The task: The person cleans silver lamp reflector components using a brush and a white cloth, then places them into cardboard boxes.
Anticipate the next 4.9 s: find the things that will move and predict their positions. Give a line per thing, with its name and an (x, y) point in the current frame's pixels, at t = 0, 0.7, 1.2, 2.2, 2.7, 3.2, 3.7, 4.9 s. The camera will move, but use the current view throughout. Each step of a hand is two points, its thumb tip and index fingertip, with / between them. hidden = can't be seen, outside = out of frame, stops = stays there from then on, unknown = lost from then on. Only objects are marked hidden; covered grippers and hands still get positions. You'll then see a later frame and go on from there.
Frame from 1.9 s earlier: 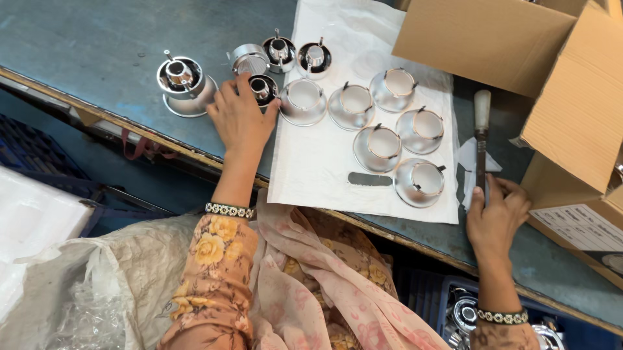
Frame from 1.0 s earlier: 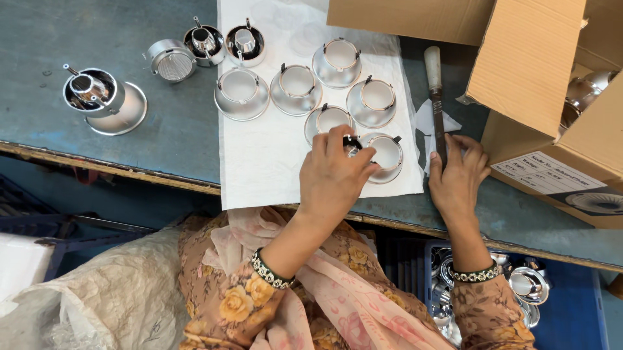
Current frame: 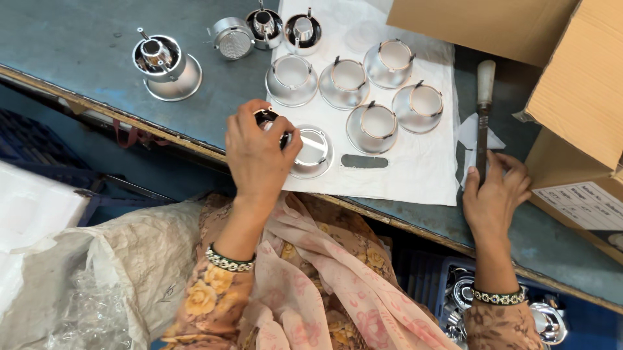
metal file with pale plastic handle: (483, 117) (479, 117) (476, 126) (480, 113) (497, 110) (517, 117) (484, 130) (373, 146)
chrome reflector insert with pins: (273, 127) (307, 136) (277, 97) (309, 135) stops
left hand: (296, 132)/(287, 132) (333, 163)/(329, 117) (301, 113)/(279, 72) (333, 173)/(316, 100) (327, 183)/(325, 106) (325, 168)/(320, 118) (324, 169)/(315, 116) (324, 167)/(309, 115)
right hand: (470, 171)/(487, 156) (479, 174)/(489, 157) (473, 166)/(484, 155) (481, 166)/(487, 157) (492, 167)/(496, 158) (503, 170)/(505, 165) (477, 184)/(483, 175) (416, 198)/(408, 172)

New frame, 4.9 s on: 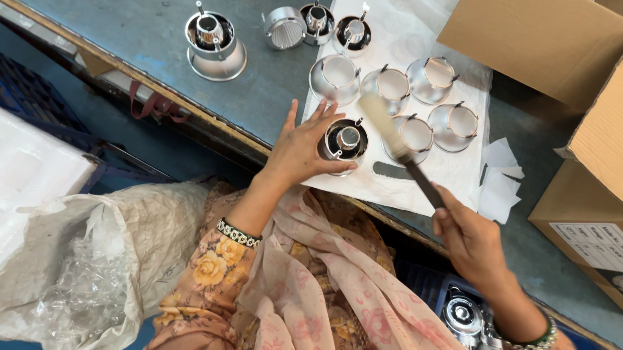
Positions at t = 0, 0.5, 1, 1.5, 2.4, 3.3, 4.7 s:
metal file with pale plastic handle: (404, 156) (425, 153) (398, 178) (382, 184) (390, 184) (396, 173) (384, 175)
chrome reflector insert with pins: (346, 139) (354, 149) (352, 144) (354, 105) (353, 143) (361, 157) (355, 148)
silver reflector cone: (342, 152) (350, 159) (349, 155) (346, 121) (350, 159) (357, 167) (352, 162)
left hand: (353, 170)/(344, 116) (377, 177)/(350, 124) (381, 169)/(342, 119) (368, 188)/(330, 133) (362, 176)/(351, 107) (377, 185)/(358, 133) (374, 175)/(340, 116)
right hand: (441, 214)/(436, 186) (439, 229)/(441, 198) (416, 241)/(417, 212) (407, 246)/(402, 217) (406, 250)/(407, 217) (414, 235)/(412, 214) (400, 237)/(398, 206)

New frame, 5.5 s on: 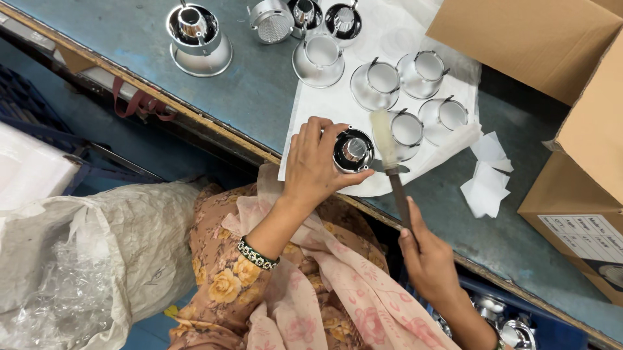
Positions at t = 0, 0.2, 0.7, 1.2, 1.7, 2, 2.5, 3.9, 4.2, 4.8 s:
metal file with pale plastic handle: (392, 171) (415, 157) (389, 166) (466, 164) (361, 175) (394, 166) (440, 124) (439, 138) (432, 139) (429, 137)
chrome reflector insert with pins: (353, 151) (352, 148) (350, 145) (347, 148) (344, 150) (339, 150) (215, 50) outside stops
silver reflector cone: (349, 161) (348, 160) (347, 158) (339, 161) (334, 163) (333, 163) (225, 76) (215, 24) stops
chrome reflector insert with pins: (271, 19) (271, 19) (271, 19) (271, 19) (271, 19) (271, 19) (271, 19) (271, 19) (274, 11) (323, 80)
assembled silver lamp reflector: (198, 38) (198, 38) (198, 38) (198, 38) (198, 38) (198, 38) (185, 10) outside stops
left hand: (369, 172)/(344, 127) (368, 171)/(342, 125) (362, 174)/(348, 115) (357, 181)/(321, 111) (353, 181)/(316, 118) (351, 176)/(327, 122) (244, 73)/(199, 34) (355, 120)/(316, 66) (273, 11)/outside (335, 89)/(339, 34)
right hand: (402, 232)/(412, 196) (423, 227)/(433, 192) (399, 224)/(403, 192) (448, 228)/(470, 196) (399, 236)/(395, 197) (411, 232)/(412, 196) (429, 193)/(437, 163) (420, 196)/(433, 169) (415, 195)/(428, 170) (415, 196)/(428, 170)

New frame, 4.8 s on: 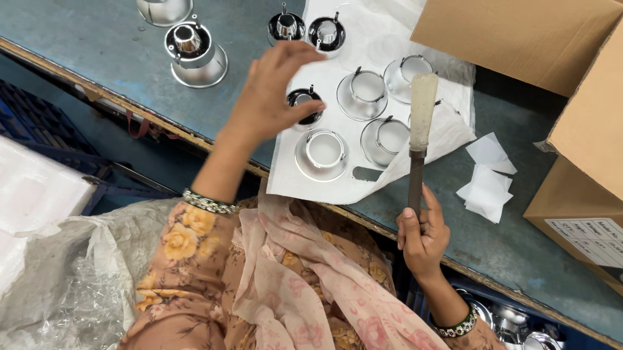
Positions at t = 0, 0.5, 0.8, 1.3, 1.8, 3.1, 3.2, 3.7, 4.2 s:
metal file with pale plastic handle: (418, 152) (415, 153) (419, 152) (419, 153) (416, 156) (421, 165) (409, 164) (406, 179) (408, 171)
chrome reflector insert with pins: (305, 106) (306, 104) (329, 132) (334, 144) (331, 151) (338, 154) (337, 155) (335, 158) (338, 151)
silver reflector cone: (322, 154) (322, 154) (322, 154) (329, 158) (327, 160) (330, 162) (330, 165) (326, 171) (332, 164)
left hand: (320, 112)/(319, 62) (311, 130)/(313, 77) (331, 166)/(344, 103) (334, 179)/(353, 119) (344, 190)/(356, 123) (345, 187)/(348, 132) (347, 187)/(348, 134) (352, 188)/(342, 134) (367, 179)/(331, 131)
right hand: (408, 210)/(420, 184) (407, 209)/(419, 184) (408, 210)/(421, 184) (408, 211)/(420, 185) (407, 214)/(418, 188) (412, 221)/(424, 195) (408, 220)/(416, 193) (429, 235)/(433, 203) (414, 236)/(419, 198)

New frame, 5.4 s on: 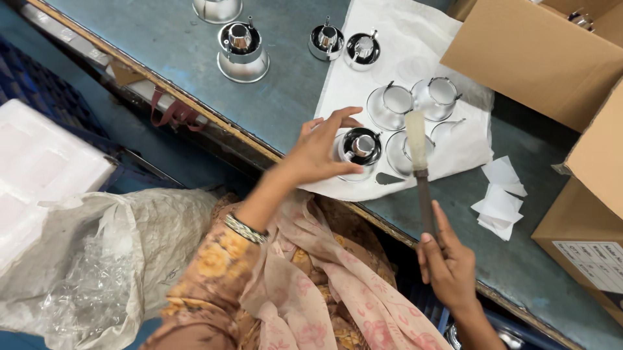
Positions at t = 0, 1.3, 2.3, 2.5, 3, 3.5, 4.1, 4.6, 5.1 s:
metal file with pale plastic handle: (421, 175) (408, 173) (403, 189) (391, 186) (415, 184) (400, 173) (389, 175) (377, 178) (439, 154)
chrome reflector insert with pins: (361, 147) (371, 157) (353, 136) (361, 145) (369, 157) (368, 155) (362, 154) (359, 153) (271, 88)
silver reflector cone: (355, 158) (364, 169) (350, 149) (359, 161) (362, 167) (362, 166) (351, 164) (349, 164) (282, 110)
left hand: (361, 176)/(358, 112) (374, 185)/(354, 133) (375, 155)/(344, 117) (381, 173)/(347, 118) (378, 185)/(361, 136) (379, 184)/(363, 134) (367, 186)/(339, 117) (363, 182)/(338, 121) (288, 109)/(259, 73)
right hand: (425, 236)/(434, 201) (436, 226)/(436, 192) (419, 247)/(418, 217) (404, 242)/(403, 212) (429, 224)/(441, 192) (415, 224)/(421, 192) (424, 232)/(432, 198) (408, 228)/(408, 195) (431, 208)/(437, 184)

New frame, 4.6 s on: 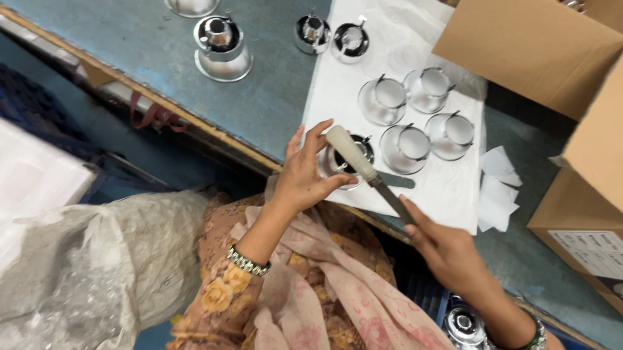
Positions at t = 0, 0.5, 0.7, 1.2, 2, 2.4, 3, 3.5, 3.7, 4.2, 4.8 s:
metal file with pale plastic handle: (372, 178) (435, 150) (444, 149) (453, 153) (462, 148) stops
chrome reflector insert with pins: (352, 154) (258, 87) (245, 58) (257, 26) stops
silver reflector cone: (343, 165) (270, 110) (256, 81) (261, 52) stops
chrome reflector insert with pins: (312, 33) (312, 33) (312, 33) (312, 33) (312, 33) (312, 33) (310, 26) (353, 121) (360, 147) stops
silver reflector cone: (406, 148) (406, 148) (406, 148) (406, 148) (404, 148) (351, 146) (348, 156) (348, 156) (352, 160) stops
left hand: (358, 182)/(330, 120) (277, 109)/(245, 72) (258, 75)/(225, 31) (395, 215)/(413, 180) (406, 169)/(425, 115) (366, 169)/(353, 117) (317, 44)/outside (345, 149)/(360, 90) (353, 176)/(374, 120) (353, 177)/(378, 124) (369, 192)/(375, 120)
right hand: (405, 228)/(405, 195) (428, 206)/(433, 181) (430, 202)/(436, 179) (437, 206)/(444, 183) (442, 203)/(446, 180) (443, 204)/(448, 180) (440, 202)/(446, 179) (443, 202)/(449, 180) stops

